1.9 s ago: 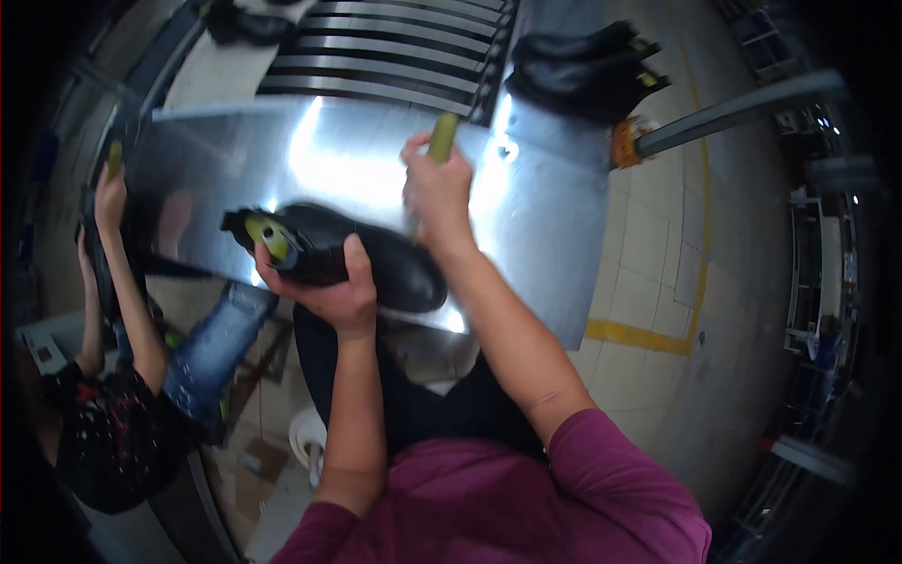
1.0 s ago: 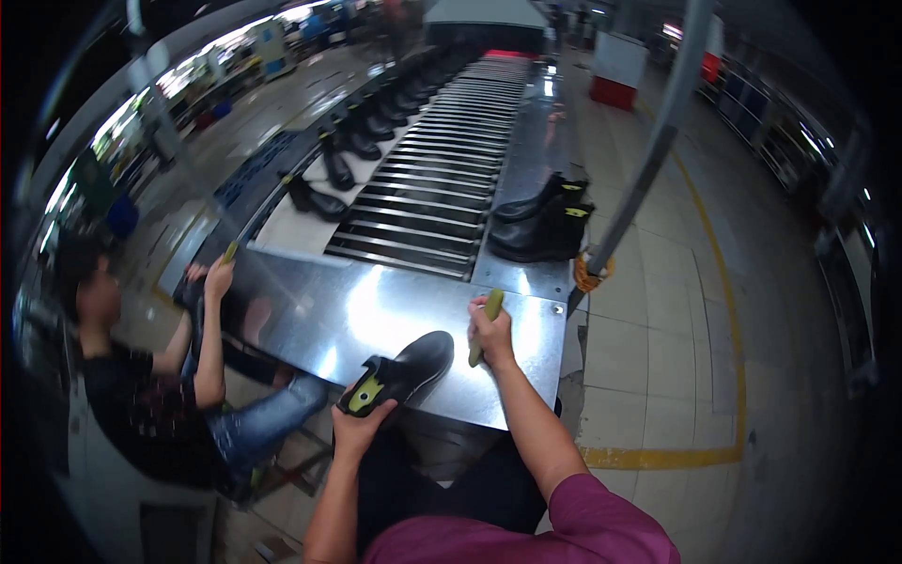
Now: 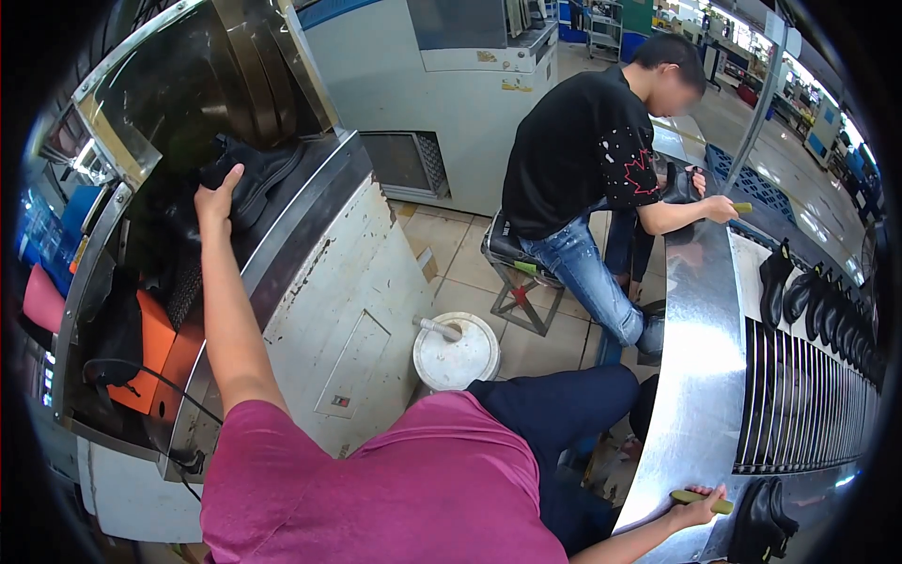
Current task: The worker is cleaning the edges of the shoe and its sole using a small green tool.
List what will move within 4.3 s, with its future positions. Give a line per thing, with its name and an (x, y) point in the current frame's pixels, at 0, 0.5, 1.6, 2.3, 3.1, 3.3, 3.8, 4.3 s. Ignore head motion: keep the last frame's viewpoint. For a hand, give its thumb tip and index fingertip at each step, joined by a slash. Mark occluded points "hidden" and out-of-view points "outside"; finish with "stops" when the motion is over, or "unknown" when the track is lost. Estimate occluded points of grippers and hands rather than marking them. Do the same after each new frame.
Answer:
black ankle boot: (247, 183) (234, 201) hidden hidden hidden hidden hidden hidden
black ankle boot: (774, 285) (774, 285) (774, 285) (755, 284) (736, 390) (695, 426) (705, 423) (705, 421)
small green tool: (702, 502) (700, 505) (690, 494) (685, 503) (688, 491) (692, 491) (735, 486) (749, 450)
left hand: (243, 165)/(227, 165) (208, 188)/(195, 188) (667, 335)/(672, 328) (763, 283)/(746, 263) (717, 351)/(720, 373) (682, 395)/(680, 400) (689, 419)/(684, 422) (688, 429)/(683, 429)
right hand: (724, 487)/(722, 485) (724, 489)/(721, 487) (707, 479)/(706, 478) (687, 489)/(694, 488) (704, 475)/(703, 474) (709, 477)/(705, 477) (761, 480)/(754, 475) (769, 441)/(759, 439)

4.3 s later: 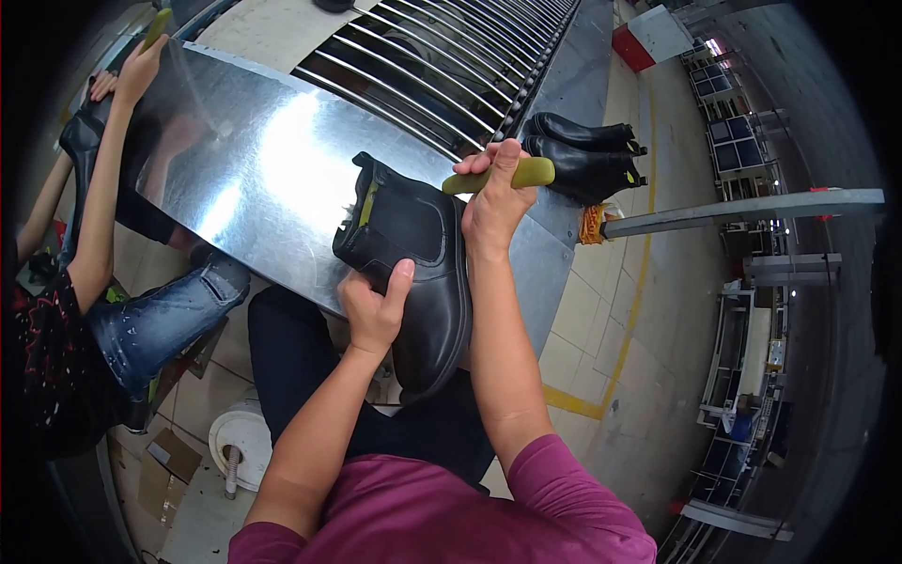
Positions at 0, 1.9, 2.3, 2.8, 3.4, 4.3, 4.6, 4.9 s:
black ankle boot: (416, 268) (423, 270) (423, 279) (417, 285) (425, 295) (411, 285) stops
small green tool: (499, 176) (517, 234) (526, 304) (404, 460) (493, 383) (492, 357) (505, 344) (510, 346)
right hand: (515, 143)/(493, 148) (515, 200)/(507, 209) (495, 294)/(489, 288) (363, 444)/(388, 439) (517, 350)/(525, 335) (503, 316)/(519, 300) (517, 301)/(533, 287) (517, 307)/(538, 293)

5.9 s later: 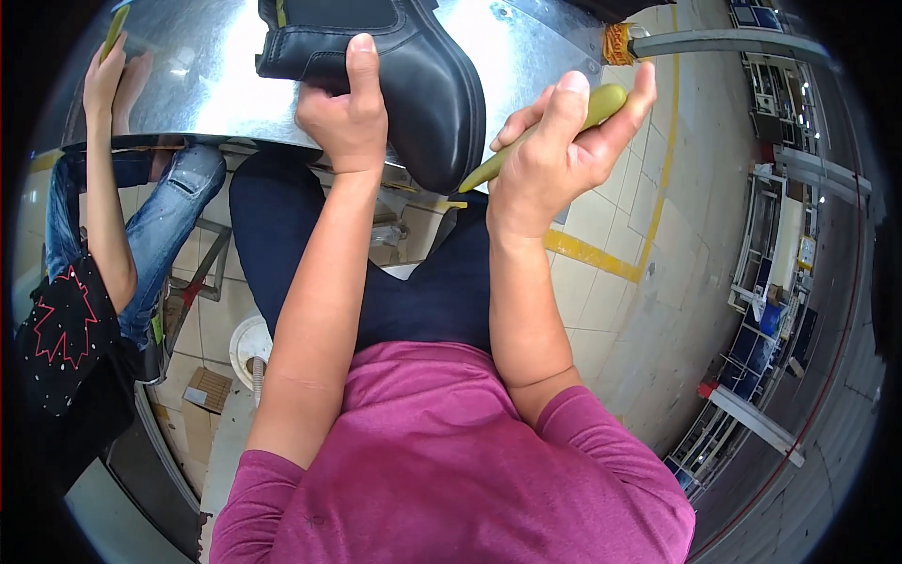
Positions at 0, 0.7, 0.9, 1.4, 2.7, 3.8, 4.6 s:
black ankle boot: (402, 70) (398, 72) (394, 71) (394, 77) (376, 58) (372, 58) (334, 187)
small green tool: (544, 137) (542, 67) (539, 49) (536, 79) outside outside (491, 84)
left hand: (365, 39)/(361, 47) (362, 39)/(357, 50) (369, 40)/(352, 49) (358, 40)/(349, 50) (375, 58)/(367, 64) (377, 51)/(370, 60) (327, 241)/(297, 162)
right hand: (569, 84)/(617, 68) (548, 11)/outside outside (538, 24)/(594, 7) outside outside (465, 59)/(486, 44)

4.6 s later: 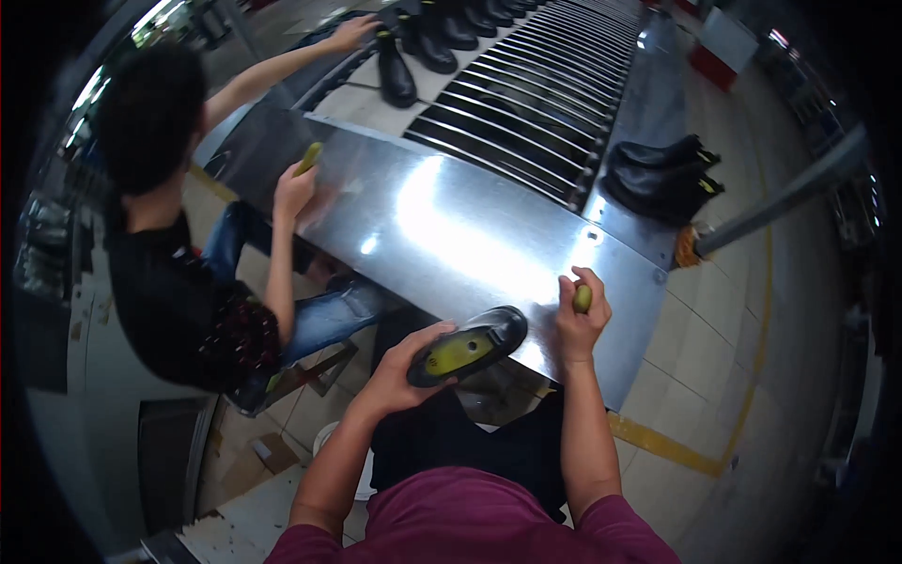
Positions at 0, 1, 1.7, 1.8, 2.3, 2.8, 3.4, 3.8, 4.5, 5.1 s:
black ankle boot: (468, 348) (472, 347) (473, 345) (475, 345) (465, 341) (461, 316) (462, 310) (465, 354) (461, 364) (473, 369)
small green tool: (581, 302) (606, 308) (592, 299) (595, 302) (593, 301) (587, 290) (502, 388) (603, 319) (566, 301) (530, 286)
left hand: (452, 379)/(451, 325) (461, 374)/(452, 321) (468, 373)/(450, 317) (471, 373)/(452, 318) (459, 359)/(440, 309) (458, 319)/(434, 291) (454, 322)/(439, 300) (455, 376)/(438, 318) (447, 362)/(443, 336) (451, 361)/(451, 341)
right hand: (567, 281)/(581, 272) (616, 274)/(592, 264) (601, 269)/(581, 281) (607, 272)/(587, 285) (613, 283)/(586, 288) (582, 265)/(556, 274) (471, 367)/(476, 361) (595, 294)/(583, 285) (554, 273)/(546, 286) (502, 271)/(507, 281)

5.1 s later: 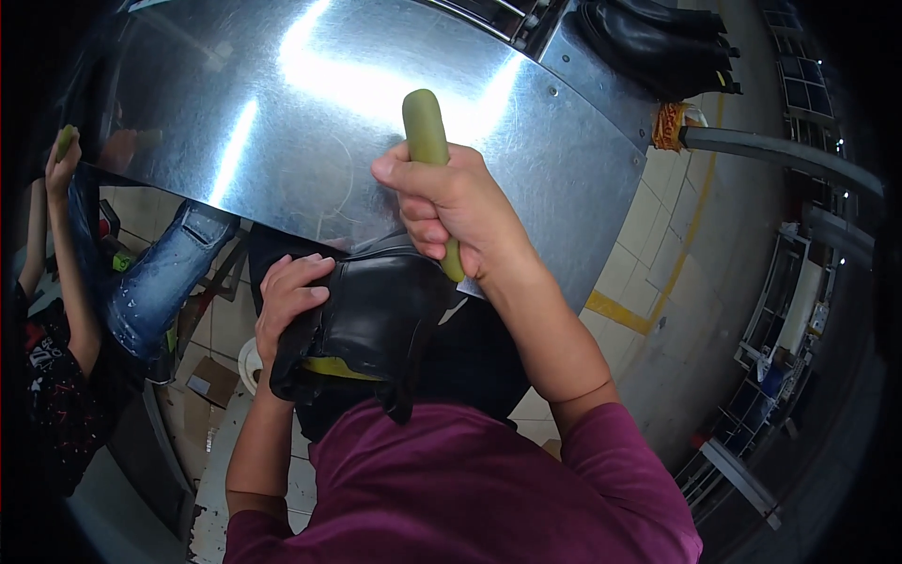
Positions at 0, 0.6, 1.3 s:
small green tool: (434, 183) (437, 174) (388, 181)
left hand: (329, 320)/(321, 289) (343, 324)/(334, 297) (350, 330)/(343, 308)
right hand: (378, 166)/(392, 177) (380, 153)/(395, 162) (328, 177)/(352, 179)

